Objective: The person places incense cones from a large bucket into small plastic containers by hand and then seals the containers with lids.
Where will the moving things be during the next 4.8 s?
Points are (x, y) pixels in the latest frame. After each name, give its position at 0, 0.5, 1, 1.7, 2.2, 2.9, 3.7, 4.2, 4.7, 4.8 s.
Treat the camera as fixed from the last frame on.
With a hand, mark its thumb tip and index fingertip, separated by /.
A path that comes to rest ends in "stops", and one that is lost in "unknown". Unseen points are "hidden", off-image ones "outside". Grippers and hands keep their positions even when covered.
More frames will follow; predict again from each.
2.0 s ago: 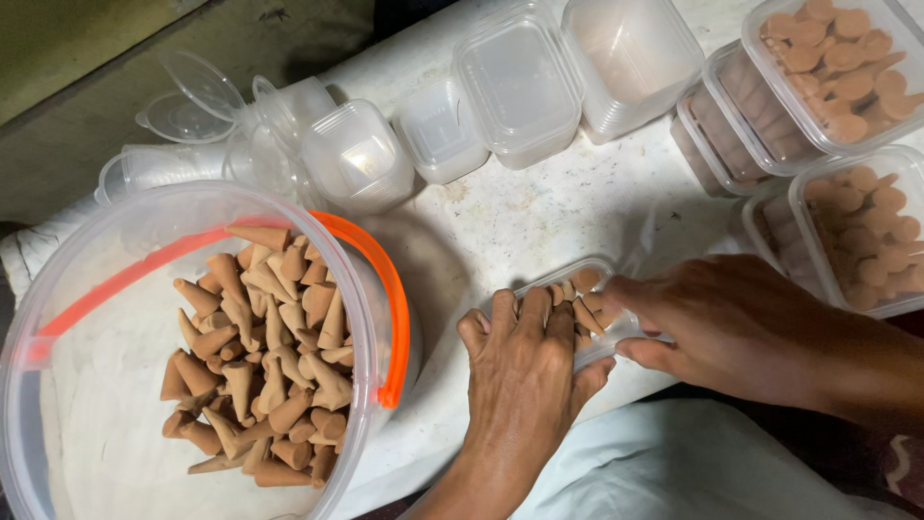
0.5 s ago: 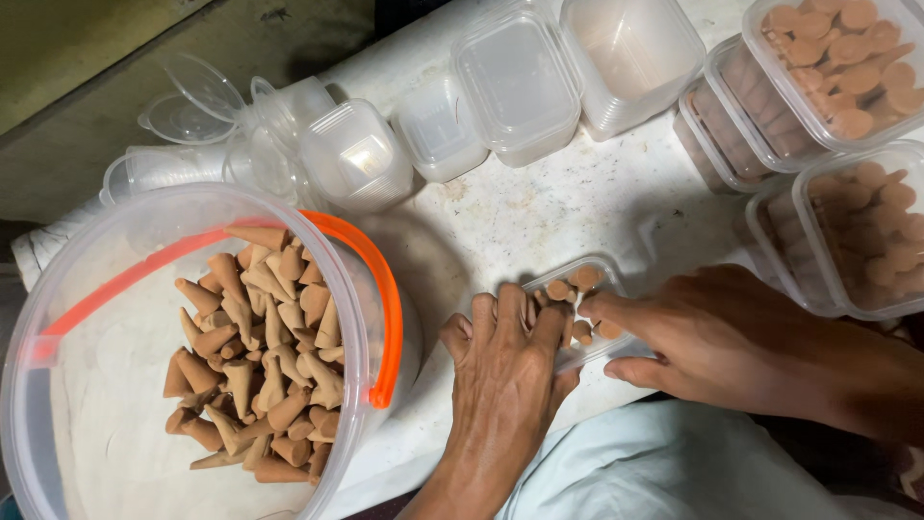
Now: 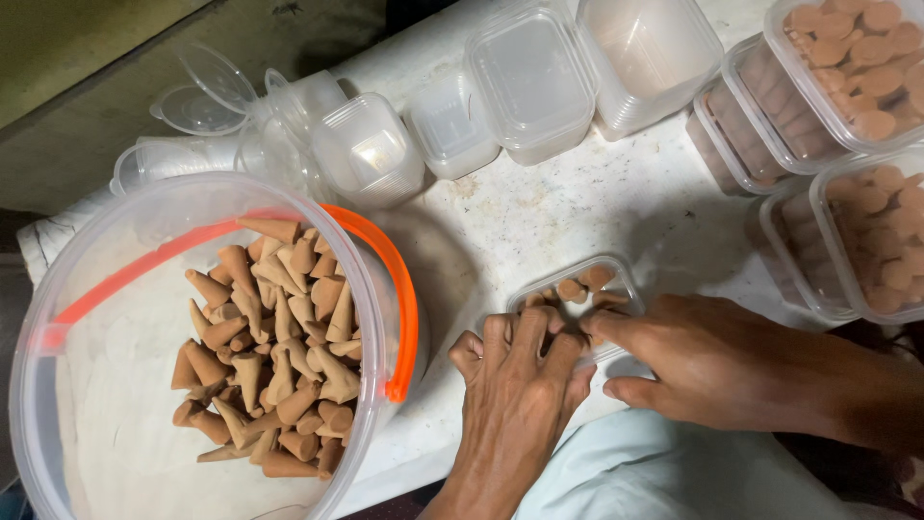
brown incense cone: hidden (604, 302) (604, 302) (604, 302) (604, 302) (604, 299) (629, 312) (627, 292) stops
left hand: (583, 382)/(573, 353) (542, 371)/(557, 344) (578, 364)/(561, 349) (585, 360)/(562, 349) (581, 348)/(568, 336) (582, 346)/(570, 330) (615, 356)/(620, 311) (633, 334)/(620, 309) (605, 329)/(603, 317) (614, 328)/(608, 311)
right hand: (622, 405)/(620, 367) (609, 393)/(595, 359) (615, 390)/(590, 360) (655, 372)/(633, 314) (638, 315)/(664, 327) (616, 343)/(644, 328) (679, 302)/(664, 309) (637, 338)/(600, 268) (628, 332)/(628, 318) (624, 329)/(587, 292)

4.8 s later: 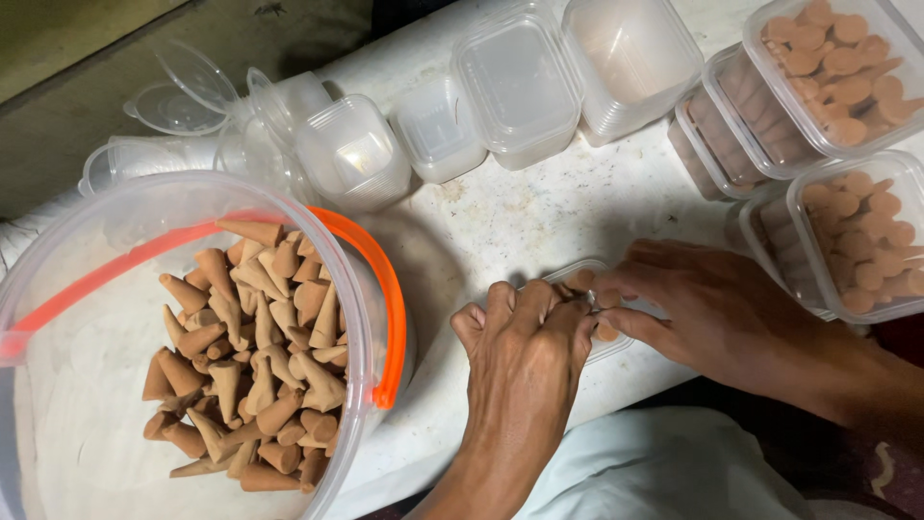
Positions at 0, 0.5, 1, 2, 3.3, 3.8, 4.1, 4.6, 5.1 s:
left hand: (600, 331)/(593, 314) (610, 327)/(583, 331) (598, 331)/(586, 326) (607, 326)/(594, 317) (569, 324)/(578, 290) (579, 386)/(582, 321) (155, 438)/(192, 353) (172, 405)/(187, 403) (154, 411)/(189, 390)
right hand: (608, 332)/(572, 295) (623, 313)/(614, 309) (618, 318)/(579, 293) (617, 319)/(618, 325) (645, 312)/(633, 302) (612, 309)/(620, 308) (407, 334)/(398, 341) (308, 324)/(315, 348) (278, 358)/(300, 351)

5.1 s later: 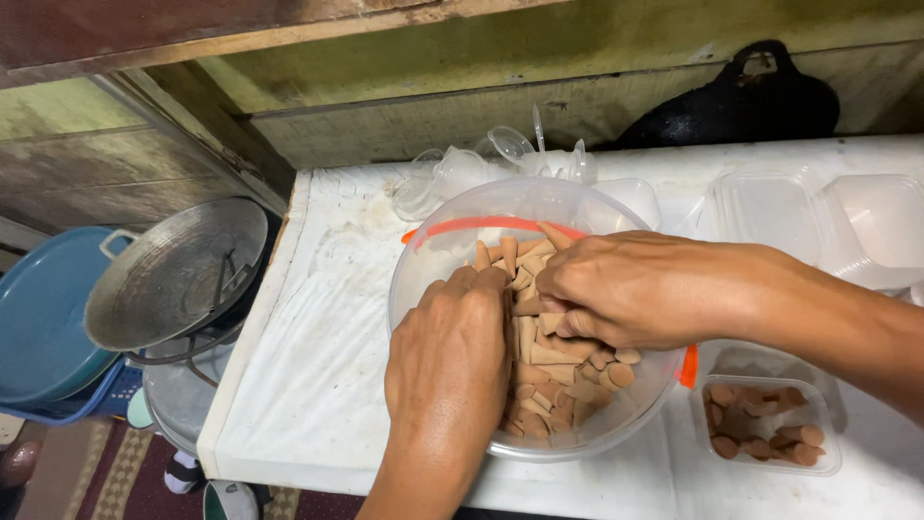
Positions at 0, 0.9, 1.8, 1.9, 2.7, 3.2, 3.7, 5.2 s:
light tan incense cone: hidden (607, 290) (831, 404) (825, 404) (821, 407) (825, 401) stops
left hand: (480, 323)/(498, 322) (524, 301)/(517, 302) (822, 444)/(813, 419) (823, 448)/(810, 416) (827, 455)/(811, 427) (719, 375)/(710, 354) (719, 411)/(718, 381) (741, 436)/(719, 380)
right hand: (569, 328)/(590, 329) (612, 319)/(596, 315) (857, 425)/(842, 409) (843, 430)/(833, 414) (873, 431)/(827, 415) (821, 414)/(805, 386) (809, 415)/(787, 393) (826, 442)/(804, 413)

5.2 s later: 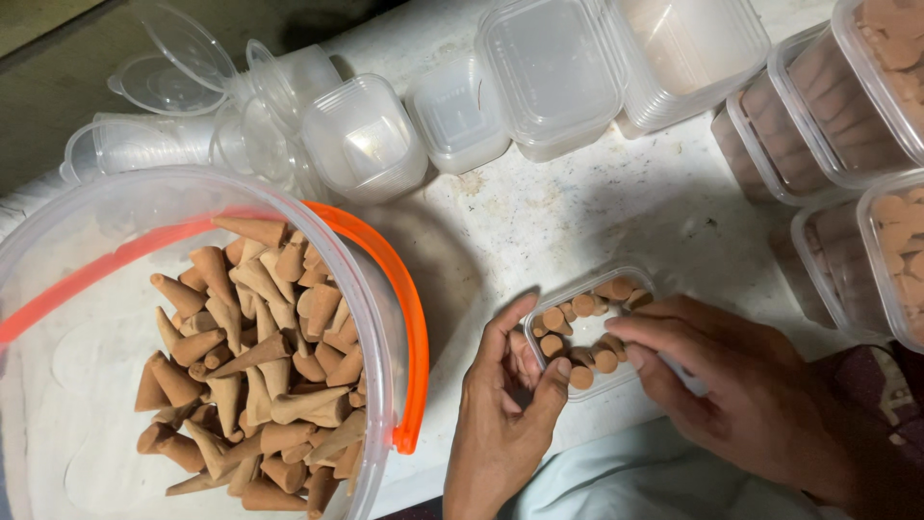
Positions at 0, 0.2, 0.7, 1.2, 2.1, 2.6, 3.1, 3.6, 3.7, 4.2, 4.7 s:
orange-brown incense cone: hidden hidden hidden hidden hidden hidden hidden (385, 395) (435, 414) (574, 327) (568, 320)
left hand: (566, 370)/(540, 304) (570, 378)/(537, 303) (573, 383)/(533, 299) (557, 385)/(503, 310) (140, 450)/(174, 410) (95, 453)/(127, 419) (96, 446)/(110, 433) outside/(197, 494) outside/(262, 502) (538, 397)/(555, 338) (528, 350)/(529, 297)
right hand: (639, 362)/(614, 334) (605, 428)/(585, 354) (623, 417)/(597, 384) (651, 403)/(631, 357) (233, 389)/(232, 436) (279, 381)/(242, 388) (204, 496)/(193, 497) (450, 402)/(414, 366) (502, 381)/(450, 362) (622, 370)/(609, 387) (602, 366)/(608, 365)

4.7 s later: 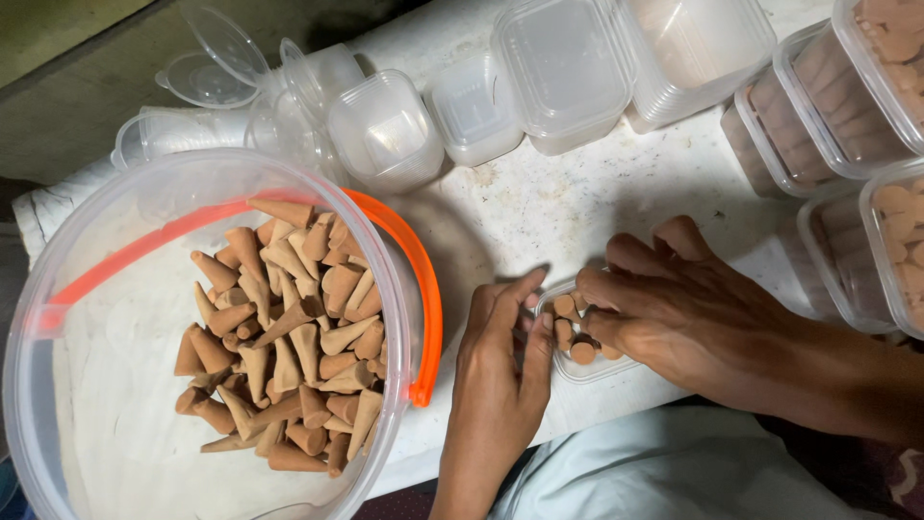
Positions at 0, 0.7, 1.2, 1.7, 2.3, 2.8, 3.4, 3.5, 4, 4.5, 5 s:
brown incense cone: hidden hidden hidden hidden hidden (99, 482) (441, 353) (475, 341) (597, 295) (593, 294) (605, 321)
left hand: (543, 326)/(545, 277) (542, 330)/(550, 282) (536, 339)/(531, 281) outside/(247, 407) (183, 365)/(192, 321) (117, 354)/(148, 301) (596, 434)/(679, 380) (611, 391)/(663, 346) (575, 332)/(585, 294) (581, 336)/(592, 295) (584, 355)/(605, 310)
right hand: (614, 347)/(619, 346) (600, 342)/(600, 343) (626, 318)/(651, 341) (434, 388)/(460, 368) (330, 288)/(353, 308) (267, 379)/(287, 373) (651, 335)/(635, 338) (643, 355)/(611, 339) (638, 328)/(632, 333) (631, 320)/(623, 339) (639, 318)/(635, 314)

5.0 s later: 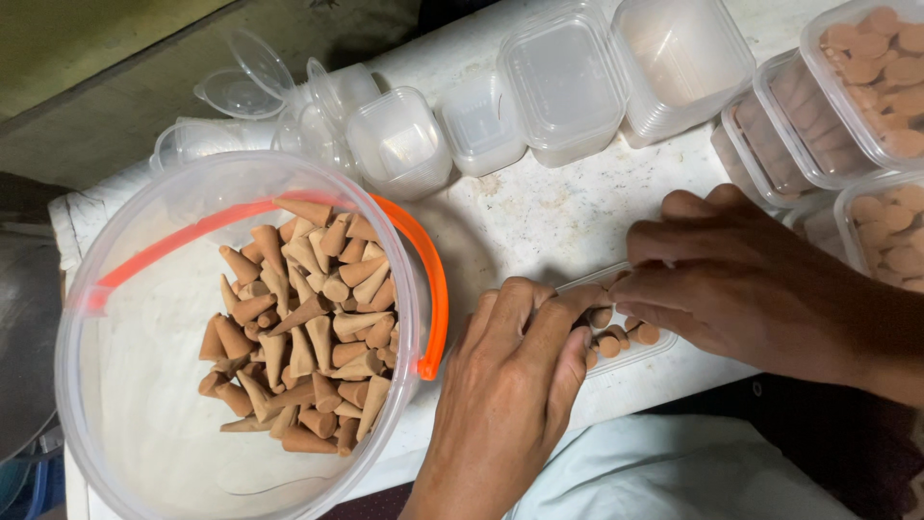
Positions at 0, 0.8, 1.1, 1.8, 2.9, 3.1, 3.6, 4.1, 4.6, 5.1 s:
tan incense cone: hidden hidden hidden hidden hidden hidden hidden (441, 302) (621, 302) (612, 299)
left hand: (579, 346)/(599, 304) (209, 358)/(238, 314) (198, 355)/(220, 333) (118, 344)/(111, 280) (39, 362)/(29, 280) (53, 361)/(46, 279) (75, 354)/(65, 275) (334, 442)/(350, 362) (599, 335)/(596, 325) (606, 322)/(598, 319)
right hand: (634, 319)/(630, 315) (310, 318)/(338, 327) (339, 300)/(319, 318) (295, 374)/(303, 370) (280, 365)/(229, 381) (284, 349)/(254, 358) (248, 369)/(251, 374) (474, 334)/(422, 303) (684, 333)/(620, 320) (641, 333)/(626, 323)

